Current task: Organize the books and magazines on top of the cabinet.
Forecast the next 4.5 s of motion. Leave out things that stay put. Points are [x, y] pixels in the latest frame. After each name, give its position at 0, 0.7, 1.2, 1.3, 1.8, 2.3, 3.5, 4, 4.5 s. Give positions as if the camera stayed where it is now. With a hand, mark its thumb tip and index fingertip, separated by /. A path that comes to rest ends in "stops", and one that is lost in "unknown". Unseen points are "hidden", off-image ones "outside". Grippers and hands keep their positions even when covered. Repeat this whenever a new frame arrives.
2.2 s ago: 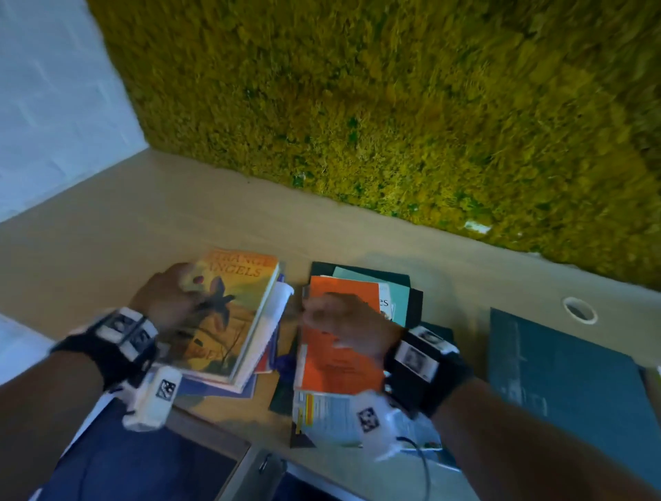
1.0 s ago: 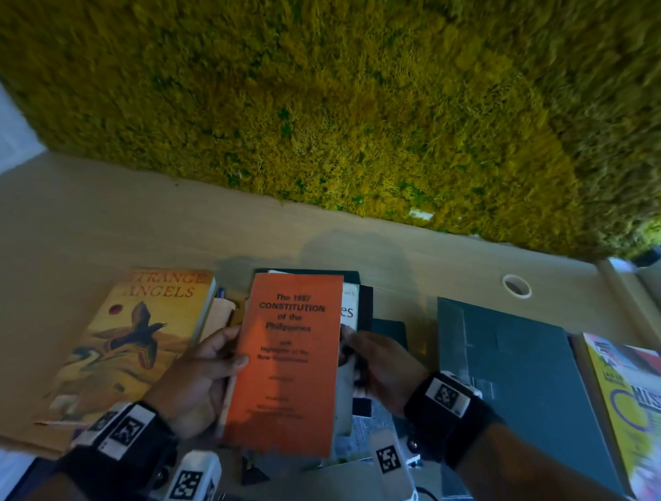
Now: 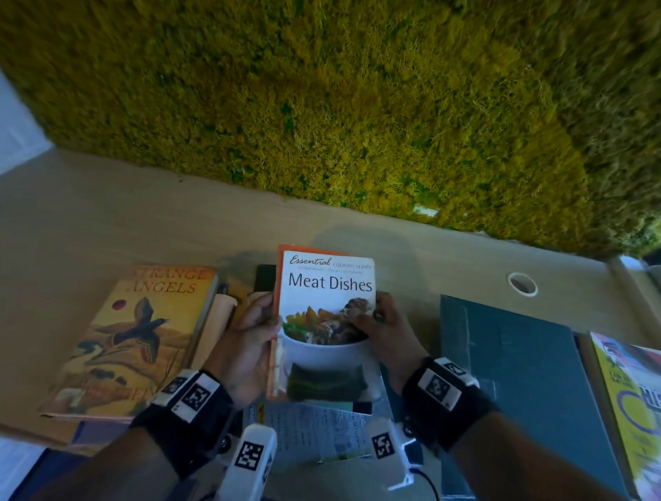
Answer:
orange Constitution booklet: [279, 310] [374, 350] [388, 332] [394, 325] [330, 374] hidden hidden hidden hidden
white Meat Dishes cookbook: [327, 325] [411, 296] [430, 282] [438, 275] [364, 306] [324, 283] [332, 234] stops
mint green book with black spine: [336, 407] [308, 333] [306, 328] [305, 323] [309, 348] [373, 309] [369, 247] stops
glossy Bernos magazine: [315, 432] [315, 432] [315, 432] [315, 432] [315, 432] [315, 432] [317, 391] [321, 387] [353, 333]
left hand: [283, 322]/[291, 295] [368, 411]/[365, 358] [354, 404]/[367, 373] [338, 359]/[356, 346] [286, 352]/[295, 326] [295, 300]/[288, 282] [285, 335]/[278, 303] [287, 320]/[283, 285] [375, 343]/[365, 314]
right hand: [351, 314]/[356, 302] [437, 287]/[436, 271] [460, 273]/[460, 258] [469, 271]/[467, 255] [389, 297]/[383, 283] [363, 287]/[370, 287] [346, 335]/[360, 336] [368, 355]/[369, 362] [352, 349]/[346, 353]

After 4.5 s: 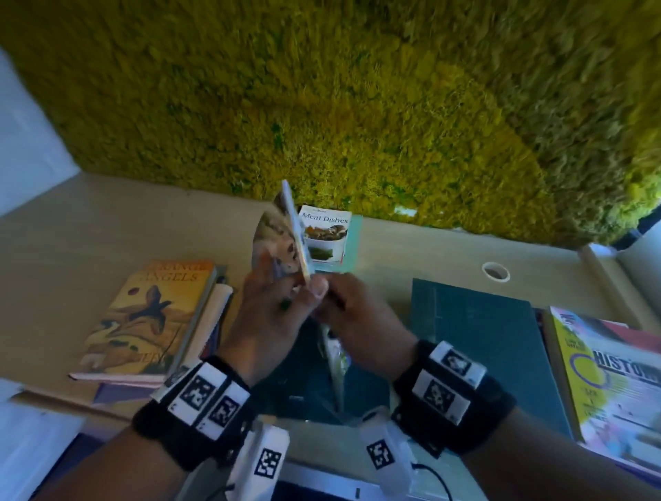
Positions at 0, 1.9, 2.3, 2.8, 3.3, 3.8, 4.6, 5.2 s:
white Meat Dishes cookbook: [324, 236] [304, 225] [295, 190] [324, 242] stops
mint green book with black spine: [353, 244] [334, 249] [339, 206] [356, 264] stops
glossy Bernos magazine: [299, 269] [385, 249] [352, 240] [318, 288] stops
dark green folder with blue picture cover: [289, 382] [289, 382] [289, 382] [289, 382] [278, 366] [275, 358] [266, 253] [264, 284]
dark green folder with blue picture cover: [367, 393] [367, 393] [367, 393] [367, 393] [359, 384] [361, 413] [308, 373] [311, 346]
left hand: [320, 280]/[326, 275] [289, 219]/[284, 221] [273, 195]/[278, 200] [309, 245]/[291, 242] [311, 336]/[298, 294] [330, 462]/[314, 386] [146, 313]/[167, 297] [162, 371]/[194, 352]
right hand: [313, 300]/[309, 302] [418, 251]/[415, 250] [382, 239]/[381, 237] [356, 237]/[372, 242] [336, 325]/[357, 307] [320, 432]/[349, 376] [379, 454]/[352, 432] [345, 418]/[360, 389]

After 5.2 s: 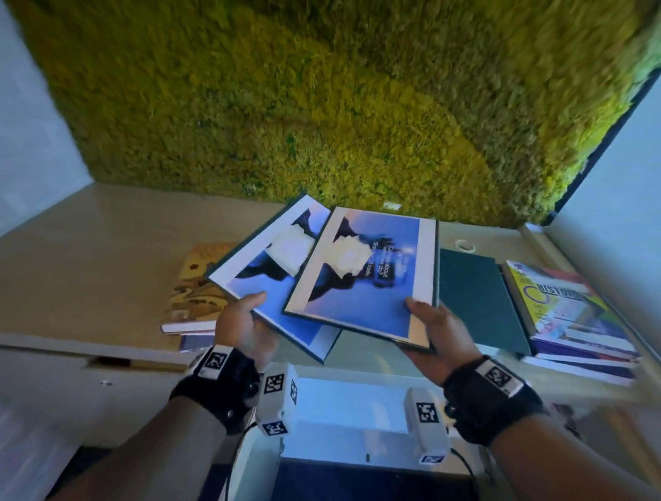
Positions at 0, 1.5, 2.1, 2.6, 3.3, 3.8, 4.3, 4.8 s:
dark green folder with blue picture cover: [367, 274] [338, 310] hidden hidden hidden hidden hidden hidden
dark green folder with blue picture cover: [477, 300] [428, 254] [328, 318] [333, 313] stops
blue Sun & Moon Signs book: hidden hidden [464, 296] [464, 296] [453, 292] [432, 256] [437, 299] [431, 294]
left hand: [266, 296]/[278, 290] [369, 303]/[370, 305] [303, 343]/[285, 320] [317, 344]/[308, 317] [445, 299]/[439, 293] [405, 260]/[395, 247] [436, 302]/[413, 280] [556, 318]/[532, 290]
right hand: [404, 301]/[408, 288] [482, 254]/[467, 252] [386, 356]/[394, 351] [396, 346]/[395, 348] [470, 314]/[474, 307] [476, 252]/[471, 256] [457, 297]/[464, 291] [591, 305]/[601, 303]

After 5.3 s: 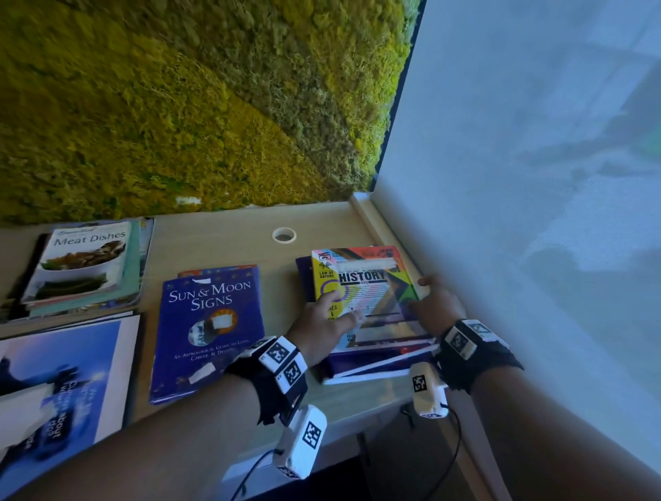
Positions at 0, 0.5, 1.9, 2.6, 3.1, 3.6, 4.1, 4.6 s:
blue Sun & Moon Signs book: [210, 330] [210, 330] [210, 330] [215, 340] [213, 279] [212, 226] [210, 256] [208, 278]
blue Christopher Reich book: [215, 270] [215, 270] [215, 270] [212, 278] [220, 336] [215, 266] [215, 301] [208, 327]
colorful LGBTQ+ History book: [369, 294] [350, 271] [223, 243] [257, 266] stops
purple Kaplan IELTS book: [372, 358] [372, 358] [372, 358] [372, 358] [372, 358] [372, 358] [372, 358] [361, 308]
left hand: [365, 310]/[344, 290] [368, 288]/[361, 295] [176, 247]/[167, 234] [198, 340]/[196, 342] [183, 278]/[174, 275] [198, 221]/[196, 221] [191, 261]/[189, 264] [346, 339]/[321, 305]
right hand: [404, 304]/[420, 285] [374, 260]/[382, 263] [252, 249]/[260, 247] [236, 364]/[246, 340] [239, 301]/[245, 281] [232, 236]/[240, 231] [231, 269]/[244, 261] [381, 319]/[393, 295]

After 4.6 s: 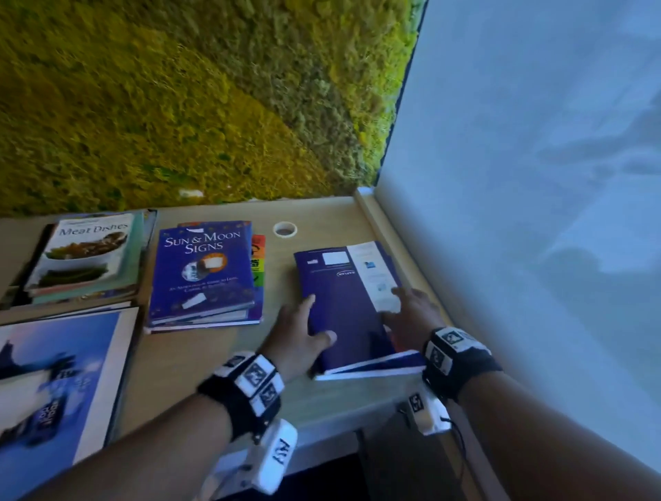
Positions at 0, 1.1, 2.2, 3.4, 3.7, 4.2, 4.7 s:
blue Sun & Moon Signs book: [203, 271] [203, 271] [203, 271] [203, 271] [203, 271] [208, 273] [215, 288]
blue Christopher Reich book: [203, 319] [203, 319] [203, 319] [203, 319] [203, 319] [207, 314] [193, 219]
colorful LGBTQ+ History book: [257, 271] [257, 271] [257, 271] [257, 271] [257, 271] [265, 260] [261, 256]
purple Kaplan IELTS book: [353, 305] [351, 306] [360, 311] [328, 287] [323, 292] stops
dark purple workbook: [382, 367] [382, 367] [382, 367] [343, 350] [327, 338] stops
left hand: [337, 336]/[315, 300] [402, 347]/[405, 300] [384, 380]/[385, 329] [301, 327]/[285, 295] [278, 300]/[278, 276] [170, 248]/[161, 253] [169, 268]/[165, 251]
right hand: [376, 316]/[390, 292] [383, 282]/[376, 288] [418, 329]/[415, 323] [356, 318]/[366, 294] [333, 281]/[339, 265] [221, 247]/[232, 255] [206, 274]/[224, 268]

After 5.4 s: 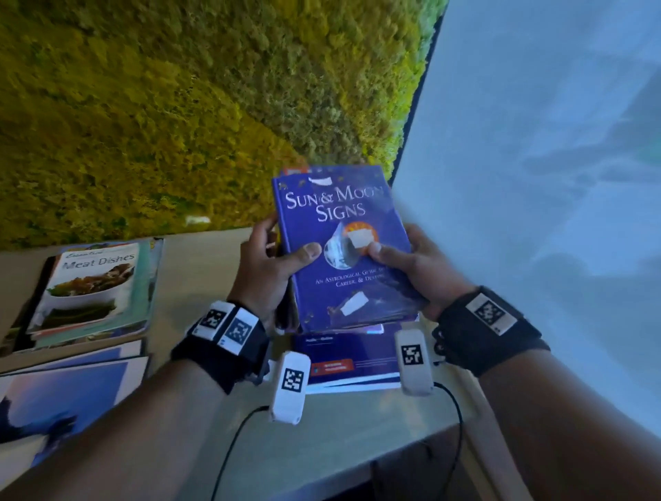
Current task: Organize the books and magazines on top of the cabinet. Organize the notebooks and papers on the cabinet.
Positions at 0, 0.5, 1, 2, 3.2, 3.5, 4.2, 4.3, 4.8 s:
yellow Strange Angels book: outside outside outside outside outside [54, 331] [369, 317] [369, 320] [257, 324]
blue Sun & Moon Signs book: [346, 246] [355, 308] [357, 306] [363, 302] stops
blue Christopher Reich book: [291, 300] [363, 368] [364, 365] hidden hidden hidden hidden hidden hidden
colorful LGBTQ+ History book: [281, 300] [299, 298] [298, 290] [305, 329] stops
left hand: [320, 248]/[295, 217] [339, 298]/[329, 283] [320, 295]/[317, 282] [198, 383]/[203, 372] outside outside [369, 338]/[335, 309] [364, 336]/[334, 307] [11, 399]/[12, 385]
right hand: [372, 251]/[376, 237] [377, 292]/[376, 302] [399, 296]/[373, 310] [270, 335]/[261, 333] outside [81, 340]/[105, 333] [388, 310]/[404, 291] [388, 296]/[404, 265] [10, 426]/[34, 388]

